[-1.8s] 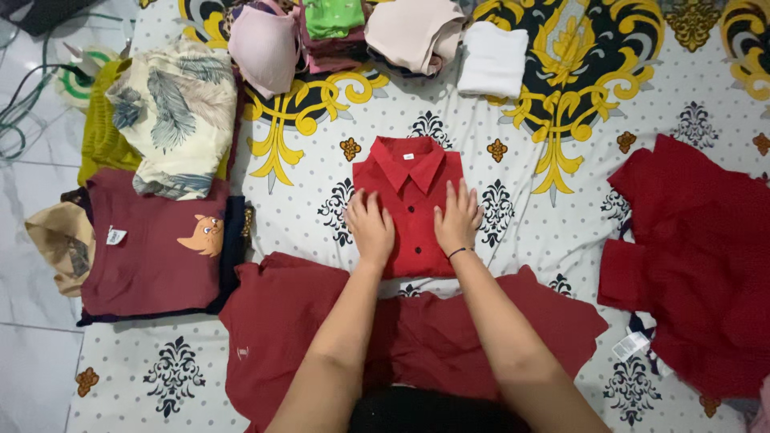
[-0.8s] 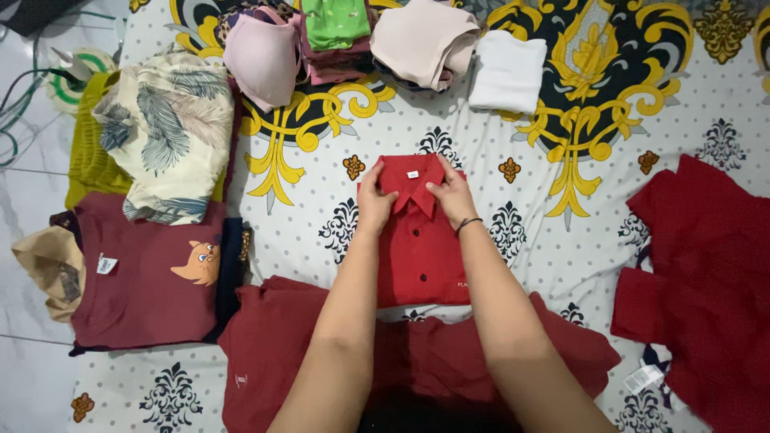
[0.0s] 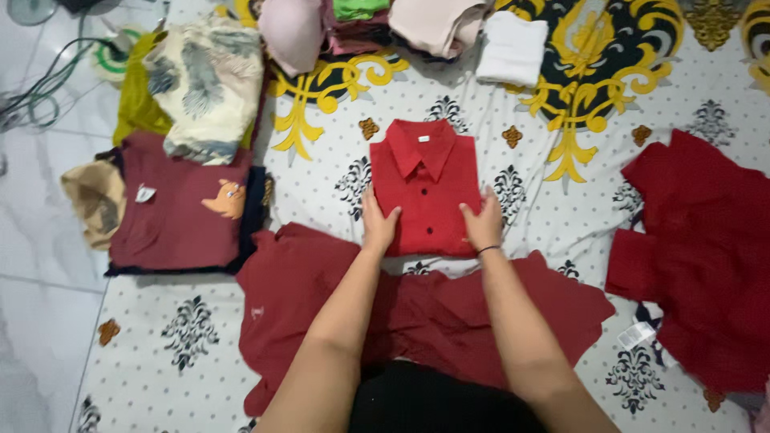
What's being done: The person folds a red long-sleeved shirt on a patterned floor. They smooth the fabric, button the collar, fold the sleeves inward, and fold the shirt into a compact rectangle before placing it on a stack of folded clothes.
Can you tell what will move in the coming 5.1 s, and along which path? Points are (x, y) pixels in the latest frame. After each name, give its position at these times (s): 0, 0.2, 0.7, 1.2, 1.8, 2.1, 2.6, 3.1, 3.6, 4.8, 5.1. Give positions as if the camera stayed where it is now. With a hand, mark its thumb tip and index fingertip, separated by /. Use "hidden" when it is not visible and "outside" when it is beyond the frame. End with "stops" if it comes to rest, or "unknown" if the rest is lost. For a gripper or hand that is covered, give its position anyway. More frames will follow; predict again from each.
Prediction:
folded red shirt with black buttons: (425, 195) (427, 192) (366, 178) (159, 210) (163, 197) stops
dark red long-sleeved shirt: (705, 259) (705, 259) (705, 259) (705, 259) (705, 259) (705, 259) (705, 259) (690, 289) (704, 271) (613, 237) (567, 265)
left hand: (399, 210)/(369, 185) (398, 197)/(379, 181) (337, 201)/(317, 161) (179, 258)/(142, 253) (207, 256)/(149, 272) (358, 219)/(348, 196) (522, 256)/(535, 236) (572, 289)/(585, 264) (430, 192)/(442, 176) (449, 196)/(472, 175) (510, 332)/(547, 323)
right hand: (462, 205)/(488, 185) (457, 216)/(461, 202) (404, 201)/(401, 163) (206, 171)/(158, 143) (288, 190)/(277, 162) (370, 220)/(361, 197) (525, 253)/(536, 232) (657, 306)/(667, 306) (455, 251)/(456, 237) (441, 184)/(434, 168) (407, 160)/(404, 144)

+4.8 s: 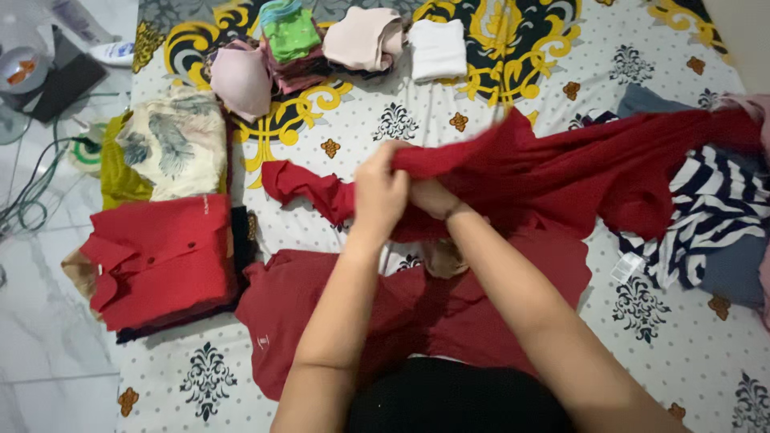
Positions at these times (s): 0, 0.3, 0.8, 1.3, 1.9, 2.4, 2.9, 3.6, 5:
dark red long-sleeved shirt: (547, 174) (519, 208) (519, 188) (508, 196) (458, 189) (404, 188) (423, 190) (427, 194) (447, 190)
crumpled tan garment: (445, 257) (445, 257) (445, 257) (445, 257) (445, 257) (410, 245) (617, 147) (627, 168) (627, 168)
left hand: (392, 171)/(403, 148) (473, 264)/(499, 245) (412, 185)/(420, 168) (435, 227)/(449, 218) (241, 169)/(240, 159) (219, 186)/(223, 182) (294, 216)/(289, 224) (331, 202)/(306, 189) (465, 269)/(444, 264)
right hand: (396, 175)/(388, 166) (362, 164)/(357, 153) (398, 157)/(392, 147) (408, 130)/(405, 120) (504, 176)/(503, 164) (419, 244)/(443, 206) (614, 180)/(685, 154) (440, 237)/(450, 208) (417, 162)/(410, 163)

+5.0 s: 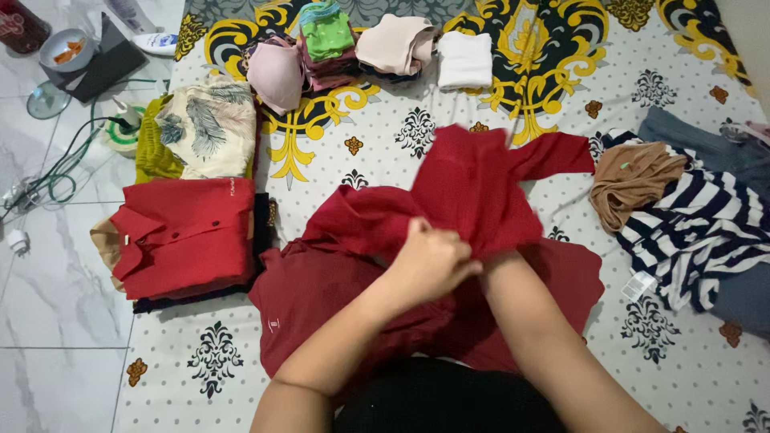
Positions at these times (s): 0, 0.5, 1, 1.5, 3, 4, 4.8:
dark red long-sleeved shirt: (463, 198) (501, 206) (489, 228) (482, 232) (404, 177) (392, 196) (406, 191)
left hand: (478, 267)/(457, 261) (437, 211)/(419, 175) (482, 218)/(464, 201) (493, 325)/(481, 320) (250, 172)/(276, 158) (356, 200)/(316, 181) (246, 165)/(253, 156)
right hand: (439, 167)/(431, 168) (500, 163)/(493, 158) (451, 174)/(453, 163) (437, 169)/(444, 152) (594, 83)/(637, 53) (394, 244)/(396, 241) (542, 186)/(555, 175)

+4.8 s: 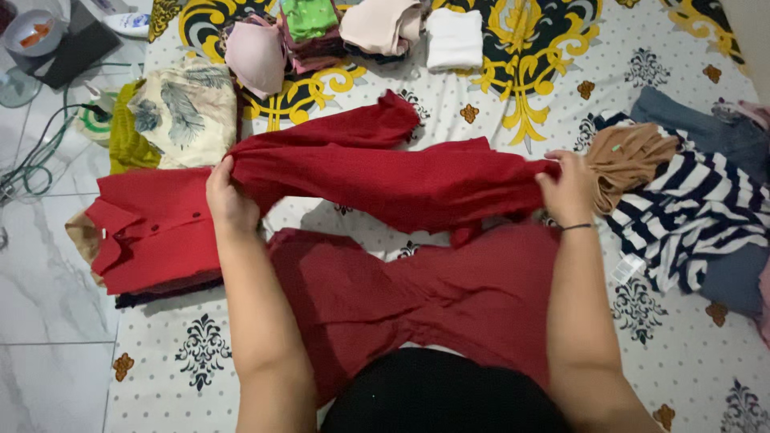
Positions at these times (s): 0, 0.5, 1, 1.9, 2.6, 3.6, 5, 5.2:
dark red long-sleeved shirt: (397, 180) (385, 171) (442, 289) (423, 160) (427, 241) (416, 236) (417, 260) (418, 259)
left hand: (228, 157)/(235, 147) (222, 166)/(229, 152) (178, 179)/(138, 103) (376, 209)/(377, 200) (388, 218)/(371, 224) (371, 174)/(369, 166) (392, 195)/(393, 190) (396, 202)/(397, 196)
right hand: (536, 172)/(550, 160) (477, 188)/(484, 173) (758, 42)/outside (492, 187)/(503, 168) (459, 252)/(460, 236) (430, 157)/(431, 149) (407, 200)/(401, 199) (404, 194)/(401, 193)

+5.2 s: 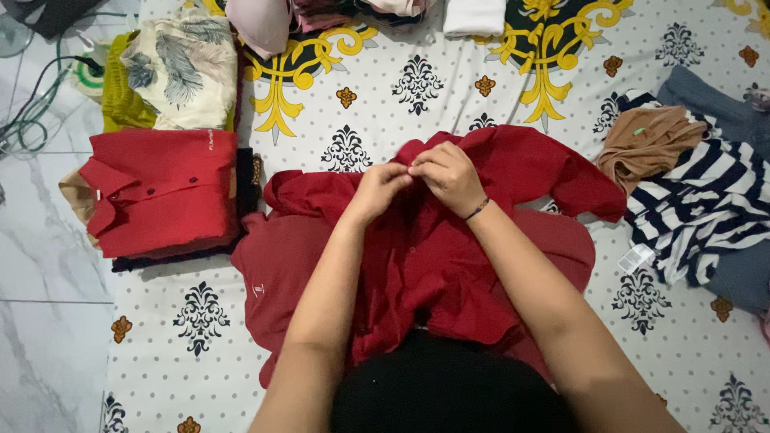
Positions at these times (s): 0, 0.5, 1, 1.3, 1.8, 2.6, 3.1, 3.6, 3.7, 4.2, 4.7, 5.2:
left hand: (407, 179)/(409, 173) (403, 170)/(402, 167) (406, 182)/(408, 174) (404, 177)/(404, 166) (401, 168)/(406, 159) (358, 164)/(353, 164) (380, 169)/(379, 183) (403, 188)/(403, 181) (403, 189)/(402, 181) (391, 183)/(388, 188) (391, 174)/(390, 180) (400, 186)/(401, 182)
right hand: (417, 172)/(414, 171) (419, 175)/(413, 177) (422, 182)/(415, 176) (417, 177)/(410, 160) (413, 172)/(407, 154) (445, 159)/(438, 144) (413, 184)/(413, 175) (407, 186)/(411, 184) stops

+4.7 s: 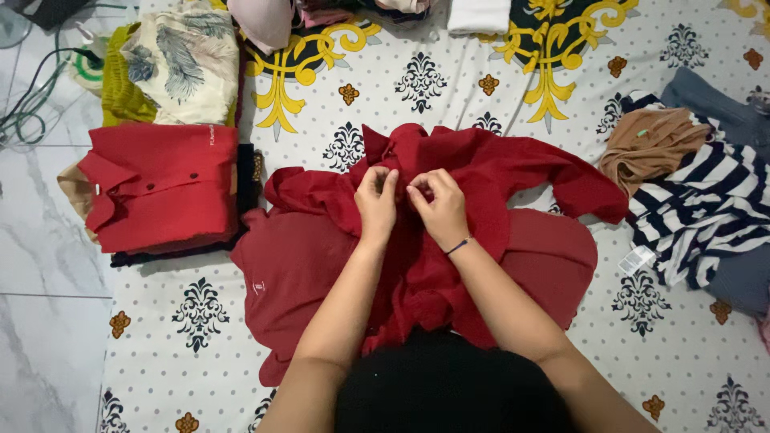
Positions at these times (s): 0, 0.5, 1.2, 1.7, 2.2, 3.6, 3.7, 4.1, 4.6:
left hand: (395, 171)/(393, 177) (403, 183)/(404, 179) (405, 177)/(405, 176) (386, 144)/(382, 143) (401, 198)/(391, 185) (408, 184)/(392, 174) (408, 183)/(393, 176) (410, 185)/(397, 174) (410, 186)/(400, 172)
right hand: (411, 186)/(415, 182) (413, 184)/(413, 179) (419, 168)/(423, 166) (422, 186)/(426, 169) (437, 170)/(433, 172) (423, 192)/(426, 180) (420, 194)/(423, 183) (420, 191)/(423, 183) (418, 185)/(423, 183)

